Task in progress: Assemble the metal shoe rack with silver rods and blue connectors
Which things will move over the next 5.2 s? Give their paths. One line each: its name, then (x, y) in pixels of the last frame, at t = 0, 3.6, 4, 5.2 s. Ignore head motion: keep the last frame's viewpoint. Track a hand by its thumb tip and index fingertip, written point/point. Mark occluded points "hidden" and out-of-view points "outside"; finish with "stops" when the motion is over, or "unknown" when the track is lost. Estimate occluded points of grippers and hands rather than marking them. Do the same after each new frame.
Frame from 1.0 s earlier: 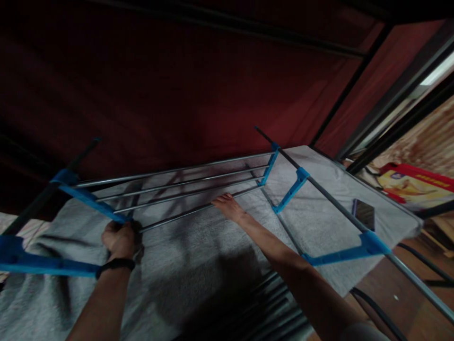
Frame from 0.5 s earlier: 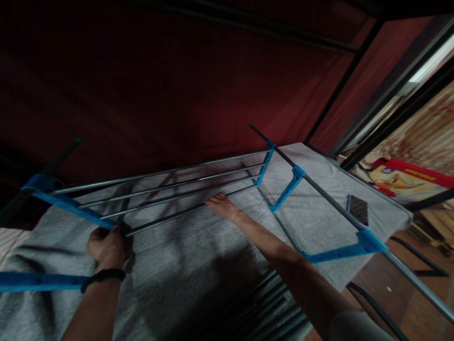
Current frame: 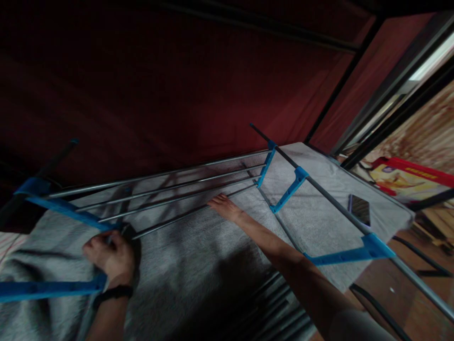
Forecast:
shoe rack frame with blue connectors: (188, 183) (205, 183) (204, 185) (177, 191)
silver rod: (199, 208) (206, 206) (203, 206) (187, 212)
left hand: (124, 235)/(123, 230) (115, 245)/(110, 228) stops
right hand: (211, 209)/(208, 208) (186, 220)/(175, 217) (133, 236)/(124, 239) (121, 237)/(116, 236)

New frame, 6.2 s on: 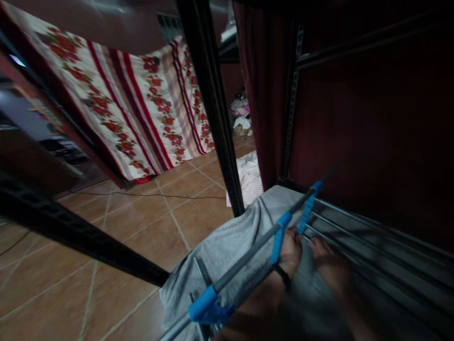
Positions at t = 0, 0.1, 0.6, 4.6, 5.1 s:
shoe rack frame with blue connectors: (369, 242) (402, 255) (452, 283) outside outside
silver rod: (369, 278) (396, 298) (445, 335) outside outside
left hand: (298, 238)/(303, 232) (297, 236)/(302, 230) (297, 232)/(298, 227) (333, 182)/(323, 190) unknown
right hand: (312, 245)/(309, 245) (311, 243)/(308, 245) (309, 239)/(309, 240) (379, 224)/(371, 216) (380, 226)/(370, 221)

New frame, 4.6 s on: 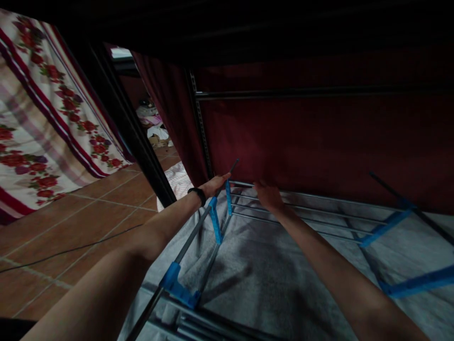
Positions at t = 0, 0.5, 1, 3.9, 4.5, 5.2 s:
right hand: (255, 188)/(254, 186) (255, 188)/(254, 188) (253, 189)/(255, 188) (417, 215)/(416, 204) outside/(266, 333) (302, 337)/(292, 334)

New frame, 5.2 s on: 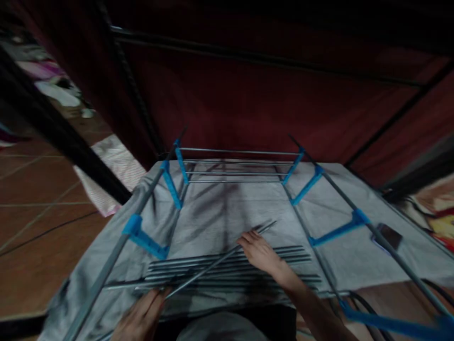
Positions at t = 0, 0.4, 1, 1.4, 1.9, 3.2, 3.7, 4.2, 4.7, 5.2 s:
silver rod: (209, 267) (227, 237) (231, 219) (230, 214) stops
left hand: (148, 311)/(171, 293) (208, 252)/(215, 242) (208, 229)/(216, 222) (213, 222)/(217, 217) (211, 221)/(215, 217) (209, 221)/(215, 218) stops
right hand: (246, 247)/(240, 248) (260, 222)/(254, 221) (260, 214)/(256, 214) (277, 212)/(272, 204) (295, 206)/(293, 202) stops

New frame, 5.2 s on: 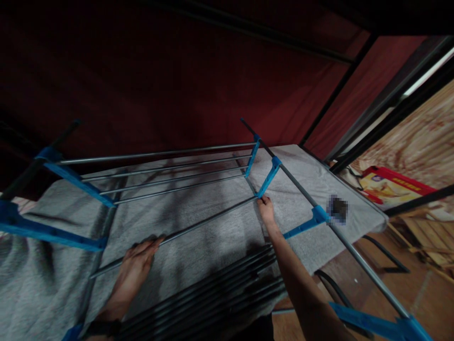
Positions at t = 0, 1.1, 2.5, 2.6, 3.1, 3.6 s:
shoe rack frame with blue connectors: (179, 167) (192, 170) (189, 170) stops
silver rod: (181, 232) (198, 221) (203, 213) stops
left hand: (152, 250)/(164, 241) (155, 244)/(168, 230) (108, 256)/(104, 246) (107, 256)/(105, 246) (108, 255)/(107, 245) (106, 252)/(109, 246)
right hand: (259, 201)/(256, 197) (250, 210)/(255, 197) (206, 221)/(195, 218) (205, 219)/(195, 217) (202, 222)/(195, 221) (197, 223)/(195, 222)

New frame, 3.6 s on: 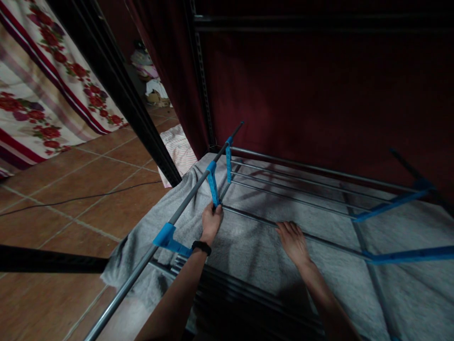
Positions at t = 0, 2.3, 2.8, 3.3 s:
shoe rack frame with blue connectors: (293, 178) (298, 181) (297, 192) (289, 198)
left hand: (218, 208)/(220, 205) (220, 204)/(220, 205) (223, 212)/(215, 201) (238, 308)/(236, 280)

